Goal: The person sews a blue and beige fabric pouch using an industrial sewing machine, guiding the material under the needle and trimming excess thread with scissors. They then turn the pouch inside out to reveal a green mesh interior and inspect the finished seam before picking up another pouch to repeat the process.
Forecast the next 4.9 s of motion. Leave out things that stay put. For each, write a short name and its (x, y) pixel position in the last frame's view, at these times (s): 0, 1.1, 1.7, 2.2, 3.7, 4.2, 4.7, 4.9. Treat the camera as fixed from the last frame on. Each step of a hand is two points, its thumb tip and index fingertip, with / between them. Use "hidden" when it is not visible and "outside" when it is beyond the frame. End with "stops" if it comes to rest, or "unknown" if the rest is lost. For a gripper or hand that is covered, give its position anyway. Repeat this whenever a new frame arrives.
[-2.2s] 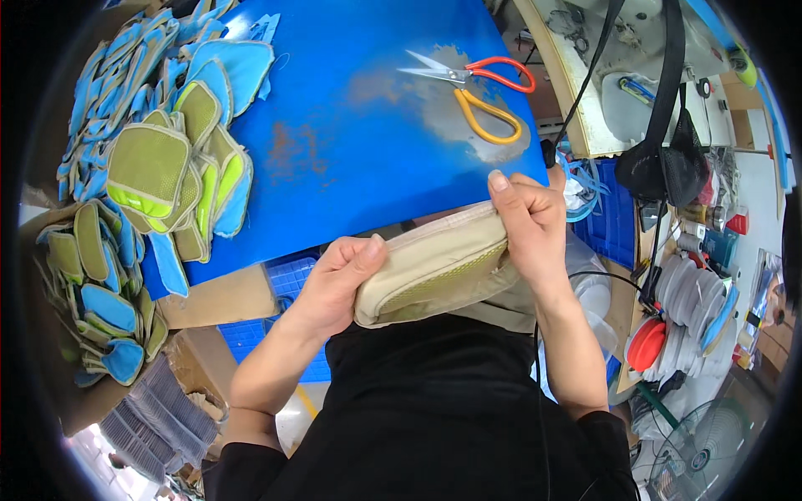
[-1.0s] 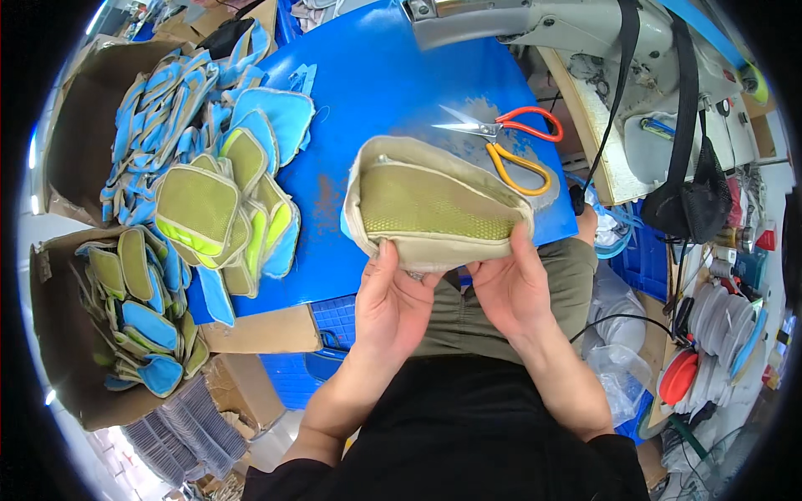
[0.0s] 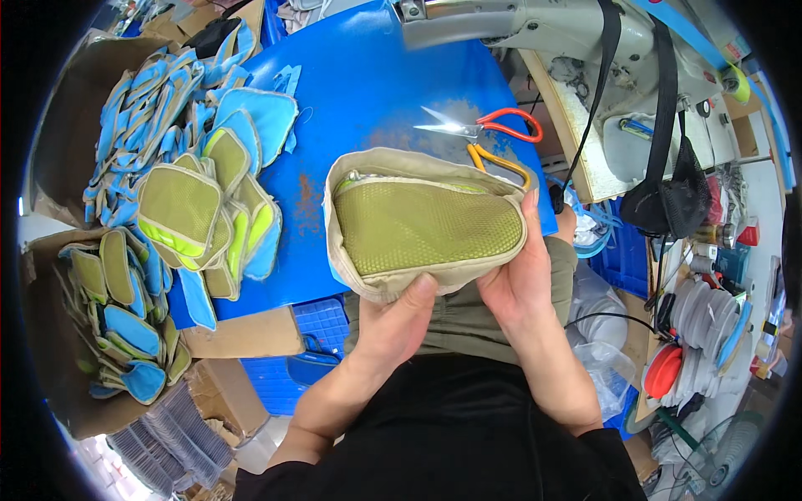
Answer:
green mesh pouch with beige sides and blue back: (426, 224) (448, 196) (447, 225) (441, 219) (440, 269) (413, 304) (444, 368) (442, 358)
left hand: (425, 284)/(407, 224) (370, 227)/(392, 217) (344, 248)/(372, 216) (327, 237)/(350, 208) (358, 262)/(360, 227) (339, 295)/(352, 270) (399, 347)/(389, 338) (403, 362)/(405, 346)
right hand: (538, 196)/(491, 180) (548, 209)/(510, 187) (558, 187)/(516, 176) (559, 186)/(518, 174) (491, 241)/(505, 208) (513, 330)/(485, 294) (442, 354)/(443, 344) (476, 345)/(482, 339)

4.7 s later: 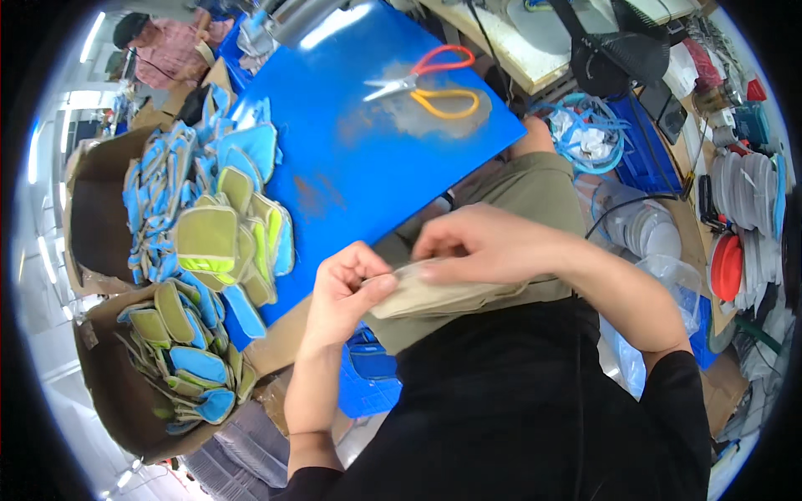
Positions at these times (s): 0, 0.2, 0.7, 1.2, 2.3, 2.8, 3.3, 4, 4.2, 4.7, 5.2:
green mesh pouch with beige sides and blue back: (441, 292) (440, 281) (431, 251) (427, 250) (400, 271) (371, 234) (432, 188) (397, 226) (397, 225) (405, 228) (405, 209)
left hand: (391, 279)/(382, 274) (406, 298)/(409, 285) (448, 270)/(454, 282) (454, 300)/(457, 290) (419, 277)/(440, 286) (371, 270)/(388, 243) (400, 194)/(357, 168) (416, 221)/(444, 215) (403, 231)/(440, 220) (395, 225)/(443, 225) (443, 200)/(446, 220)
right hand: (425, 272)/(436, 268) (467, 260)/(481, 257) (442, 225)/(477, 234) (451, 233)/(481, 237) (428, 257)/(468, 256) (459, 180)/(462, 210) (503, 187)/(479, 193) (445, 169)/(475, 192) (448, 182)/(480, 202) (448, 181)/(479, 203) (424, 211)/(436, 193)

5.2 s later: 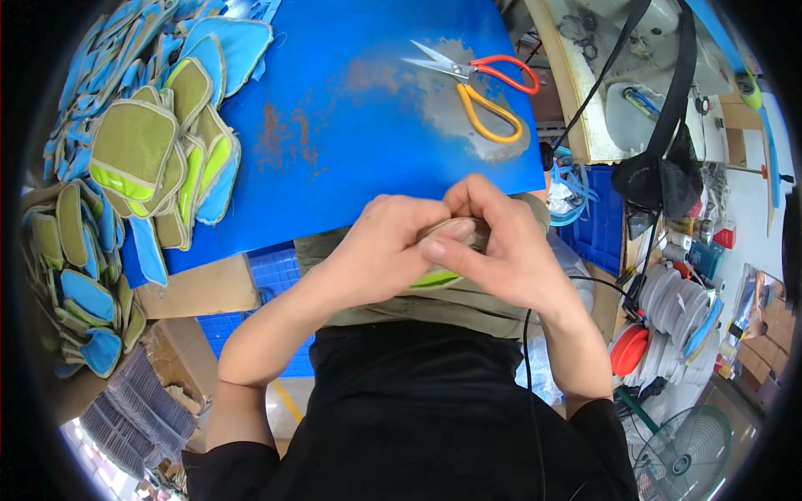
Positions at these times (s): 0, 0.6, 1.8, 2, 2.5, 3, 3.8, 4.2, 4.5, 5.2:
green mesh pouch with beige sides and blue back: (445, 250) (432, 292) (426, 220) (389, 164) outside stops
scissors with red and yellow handles: (474, 81) (474, 81) (474, 81) (474, 81) (474, 81) (476, 102) (455, 139) (456, 144) (458, 148) (522, 41)
left hand: (457, 232)/(442, 248) (367, 239)/(386, 242) (331, 208)/(303, 226) (282, 142)/(262, 163) outside outside outside outside outside outside
right hand: (436, 239)/(449, 218) (497, 229)/(495, 242) (501, 199)/(523, 204) (489, 180)/(506, 176) (516, 133)/(524, 89) (484, 156)/(491, 100) (476, 167)/(474, 115) (467, 169)/(474, 124) (473, 174)/(490, 117) (487, 109)/(516, 6)

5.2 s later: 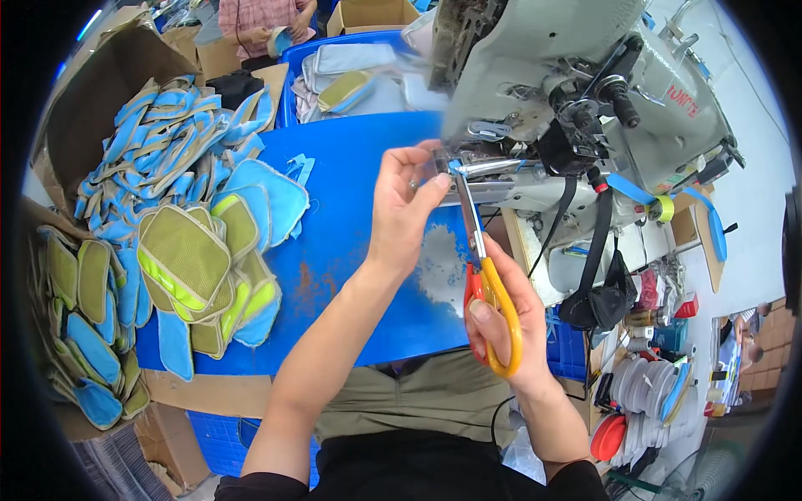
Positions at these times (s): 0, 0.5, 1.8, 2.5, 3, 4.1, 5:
scissors with red and yellow handles: (482, 269) (468, 259) (436, 291) stops
blue and beige zippered fabric loop: hidden hidden hidden (148, 150) (186, 191) (393, 335) (351, 349)
left hand: (446, 180)/(427, 156) (441, 176)/(423, 159) (153, 177)/(153, 163) (122, 163)/(120, 164) (143, 194)/(134, 194) (327, 343)/(354, 323) (252, 229)/(298, 230)
right hand: (464, 311)/(482, 239) (501, 277)/(453, 251) (451, 326)/(452, 303) (450, 323)/(451, 302) (449, 323)/(450, 303) (414, 344)/(416, 309) (405, 421)/(411, 417)

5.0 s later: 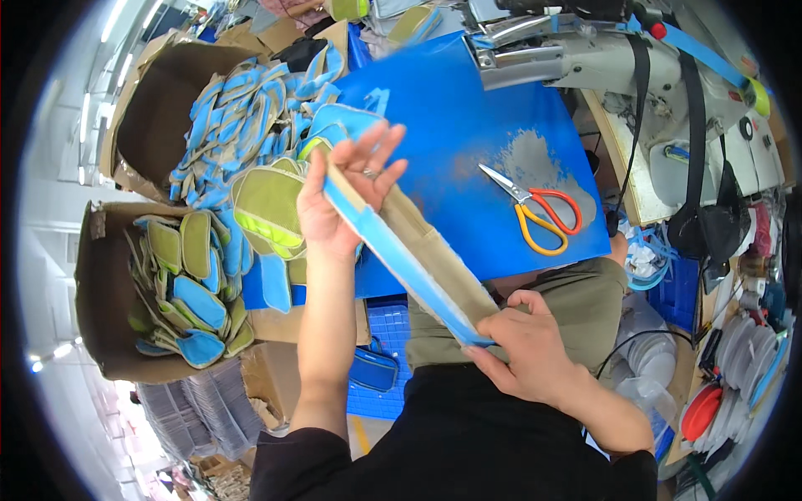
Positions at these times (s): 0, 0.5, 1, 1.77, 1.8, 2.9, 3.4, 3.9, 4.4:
blue and beige zippered fabric loop: (411, 257) (428, 250) (454, 258) (450, 264) (449, 264) (431, 297) (438, 312) (435, 304) (454, 291)
green mesh panel with blue backing: hidden hidden hidden hidden hidden (297, 206) (289, 206) (452, 268) (448, 214)
left hand: (309, 153)/(347, 141) (337, 174)/(400, 149) (439, 239)/(470, 219) (462, 264)/(440, 221) (461, 264)/(439, 221) (284, 176)/(289, 164) (270, 180)/(263, 174) (431, 290)/(431, 269) (457, 254)/(480, 248)
right hand: (475, 347)/(481, 341) (496, 317)/(502, 306) (479, 291)/(491, 258) (484, 283)/(495, 283) (484, 282)/(495, 282) (470, 333)/(455, 327) (474, 351)/(452, 347) (468, 301)/(464, 291) (473, 286)/(475, 279)

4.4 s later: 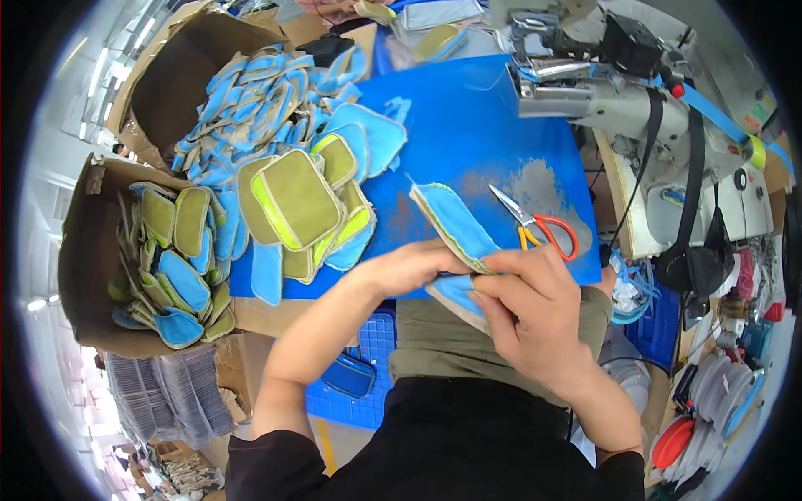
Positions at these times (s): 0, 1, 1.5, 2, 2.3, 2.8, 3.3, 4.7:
blue and beige zippered fabric loop: (460, 298) (484, 289) (476, 288) (477, 320) (486, 339) (488, 283) (476, 234) (484, 170)
green mesh panel with blue backing: (456, 227) (497, 260) (491, 261) (493, 290) (500, 303) (496, 240) (472, 179) (554, 214)
left hand: (464, 264)/(484, 262) (465, 260)/(452, 259) (458, 260)/(436, 265) (457, 293)/(440, 302) (462, 309)/(432, 319) (447, 247)/(418, 250) (433, 204)/(402, 202) (484, 99)/(479, 88)
right hand: (483, 293)/(488, 286) (510, 293)/(521, 289) (510, 284)/(532, 294) (513, 311)/(539, 324) (524, 322)/(554, 338) (532, 274)/(567, 291) (525, 231)/(560, 246) (519, 145)/(506, 144)

